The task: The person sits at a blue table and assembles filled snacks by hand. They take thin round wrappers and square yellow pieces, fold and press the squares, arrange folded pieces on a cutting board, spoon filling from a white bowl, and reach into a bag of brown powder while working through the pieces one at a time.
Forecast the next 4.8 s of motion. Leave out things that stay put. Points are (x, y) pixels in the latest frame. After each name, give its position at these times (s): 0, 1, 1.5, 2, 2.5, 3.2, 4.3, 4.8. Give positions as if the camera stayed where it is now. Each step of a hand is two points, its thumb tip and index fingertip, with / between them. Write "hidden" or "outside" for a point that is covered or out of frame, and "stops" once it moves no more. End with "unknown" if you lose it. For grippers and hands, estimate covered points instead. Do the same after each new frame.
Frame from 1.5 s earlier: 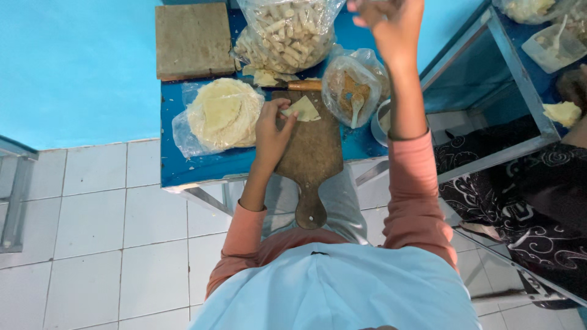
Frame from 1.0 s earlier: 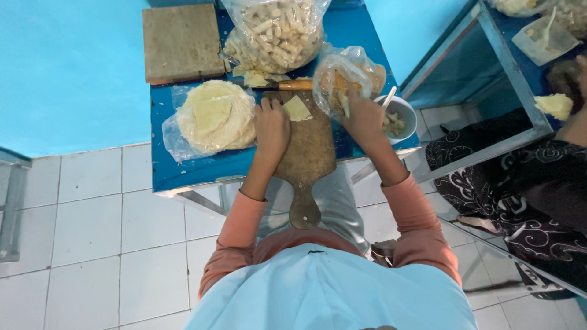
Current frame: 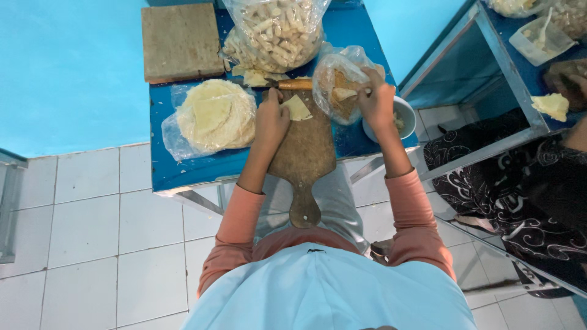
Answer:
white plastic powder spoon: (347, 93) (301, 106) (354, 98) (346, 102) stops
left hand: (285, 106)/(280, 95) (285, 104)/(281, 92) (290, 107)/(289, 103) (292, 109)/(293, 106) (292, 110)/(292, 98) (290, 114)/(295, 106) (293, 101)/(295, 100) (293, 94)/(295, 92)
right hand: (361, 88)/(362, 66) (321, 125)/(311, 104) (360, 100)/(365, 74) (310, 112)/(312, 89) (303, 111)/(296, 83) (300, 118)/(289, 88) (298, 110)/(295, 82) (306, 103)/(295, 74)

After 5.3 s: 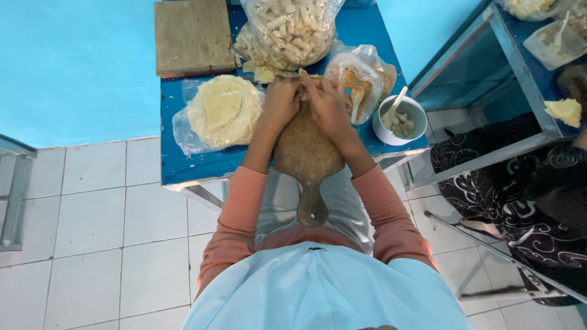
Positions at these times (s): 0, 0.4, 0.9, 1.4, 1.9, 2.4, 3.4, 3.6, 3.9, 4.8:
stack of yellow wrapper wedges: (221, 108) (221, 108) (221, 108) (221, 108) (221, 108) (233, 108) (302, 144) (306, 146) (306, 150) (272, 150)
left hand: (301, 91)/(301, 90) (295, 74)/(295, 67) (309, 103)/(295, 75) (249, 130)/(240, 117) (210, 141)/(207, 135) (230, 136)/(229, 127) (301, 156)/(300, 149) (303, 157)/(302, 155) (303, 160)/(301, 157) (260, 152)/(261, 154)
right hand: (314, 103)/(304, 70) (312, 94)/(307, 62) (315, 102)/(324, 62) outside (238, 124)/(218, 91) (247, 101)/(242, 65) (308, 162)/(329, 136) (311, 163)/(331, 136) (314, 161)/(333, 133) (316, 122)/(314, 105)

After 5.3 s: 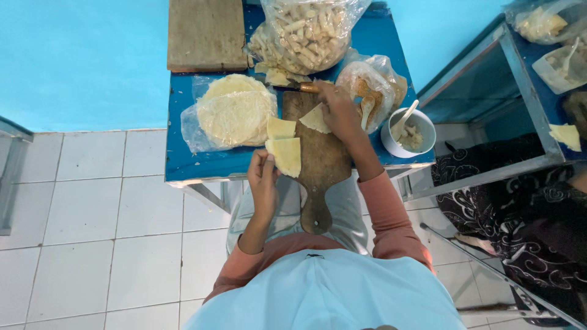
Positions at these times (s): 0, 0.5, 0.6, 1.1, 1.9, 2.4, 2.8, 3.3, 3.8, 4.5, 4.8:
stack of yellow wrapper wedges: (285, 155) (295, 156) (296, 157) (284, 155) (281, 153) (300, 160) (296, 161) (282, 156) (281, 155) (303, 158) (304, 161)
thin yellow wrapper wedge: hidden hidden hidden (336, 138) (314, 129) stops
thin yellow wrapper wedge: hidden hidden hidden hidden hidden hidden (317, 152) (350, 122) (313, 137) (318, 138) (318, 138)
left hand: (271, 155)/(274, 157) (291, 162)/(290, 162) (291, 161)/(290, 160) (272, 157)/(269, 160) (271, 158)/(272, 158) (296, 168)/(296, 164) (291, 162)/(288, 163) (273, 160)/(272, 155) (273, 160)/(272, 156) (301, 172)/(300, 166) (301, 173)/(297, 168)
right hand: (323, 105)/(317, 80) (303, 161)/(314, 137) (305, 161)/(316, 138) (353, 137)/(362, 125) (312, 144)/(322, 120) (306, 168)/(320, 147) (328, 158)/(331, 142) (352, 131)/(375, 116) (320, 145)/(318, 134) (309, 173)/(324, 153) (314, 170)/(324, 153)

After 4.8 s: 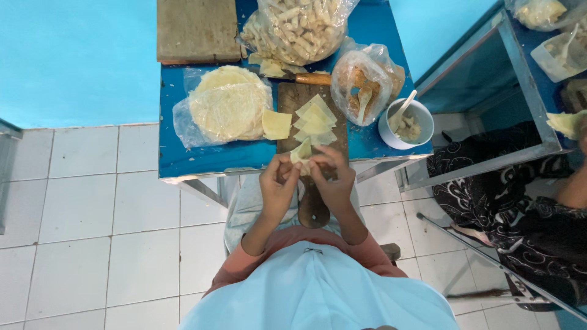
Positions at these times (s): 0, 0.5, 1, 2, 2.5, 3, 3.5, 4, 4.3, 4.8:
stack of yellow wrapper wedges: (301, 155) (287, 156) (284, 134) stops
thin yellow wrapper wedge: hidden (326, 150) (343, 150) (326, 150) (343, 126) (311, 144) (312, 146) (312, 140) stops
thin yellow wrapper wedge: hidden hidden hidden (301, 146) (271, 139) (261, 141) (263, 143) (305, 158) (317, 162) (323, 162)
left hand: (298, 167)/(294, 161) (273, 154)/(274, 155) (291, 137)/(283, 128) (288, 147)/(289, 143) (256, 141)/(259, 137) (250, 145)/(250, 142) (253, 146)/(255, 142) (303, 168)/(297, 156) (308, 161)/(302, 157) (311, 164)/(307, 160)
right hand: (312, 163)/(321, 146) (347, 149)/(351, 139) (361, 151)/(372, 142) (350, 152)/(357, 140) (346, 138)/(351, 133) (313, 156)/(314, 145) (328, 146)/(334, 129) (315, 163)/(323, 138) (328, 154)/(337, 133) (335, 153)/(348, 133)

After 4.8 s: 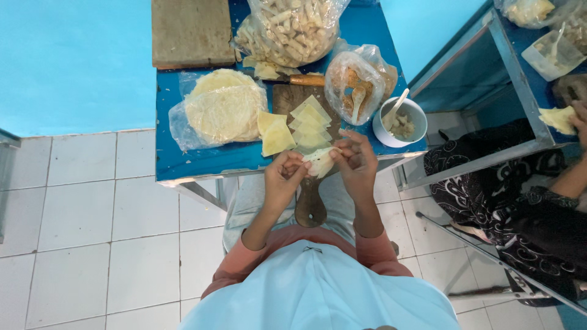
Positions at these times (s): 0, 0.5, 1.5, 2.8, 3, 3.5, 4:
stack of yellow wrapper wedges: (277, 138) (277, 138) (277, 138) (280, 135) (273, 134) (310, 161) (313, 162)
left hand: (308, 165)/(304, 161) (311, 169)/(308, 161) (307, 155)/(304, 147) (286, 148)/(283, 143) (274, 132)/(274, 130) (302, 161)/(303, 161) (311, 172)/(308, 166)
right hand: (331, 153)/(343, 132) (332, 158)/(342, 137) (318, 158)/(326, 135) (325, 154)/(332, 140) (327, 155)/(332, 141) (304, 180)/(325, 152) (315, 175)/(331, 150)

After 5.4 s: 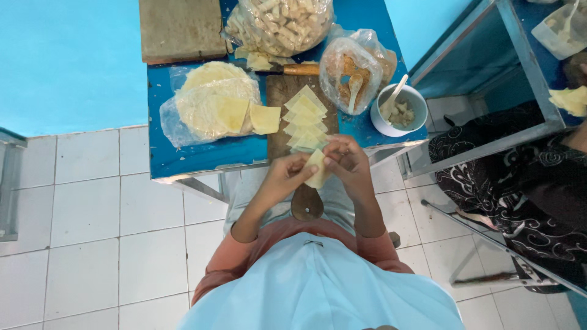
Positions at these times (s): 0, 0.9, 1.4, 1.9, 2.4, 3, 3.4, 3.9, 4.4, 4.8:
white bowl of paste: (399, 110) (398, 110) (332, 148) (306, 151) (295, 143) (293, 145) (296, 149) (291, 144) (285, 141) (294, 145)
white plastic paste spoon: (393, 96) (391, 97) (320, 131) hidden hidden hidden hidden hidden hidden hidden
left hand: (315, 169)/(319, 163) (293, 154)/(287, 147) (314, 164)/(305, 139) (302, 191)/(275, 143) (299, 184)/(266, 141) (298, 188)/(263, 143) (299, 192)/(266, 146) (298, 185)/(262, 144) (294, 180)/(257, 142) (305, 186)/(265, 151)
right hand: (326, 161)/(331, 140) (379, 128)/(442, 83) (323, 182)/(371, 133) (323, 190)/(310, 158) (322, 213)/(302, 184) (312, 193)/(317, 158) (316, 200)/(310, 162) (334, 184)/(317, 155) (318, 184)/(320, 154) (317, 192)/(307, 168)

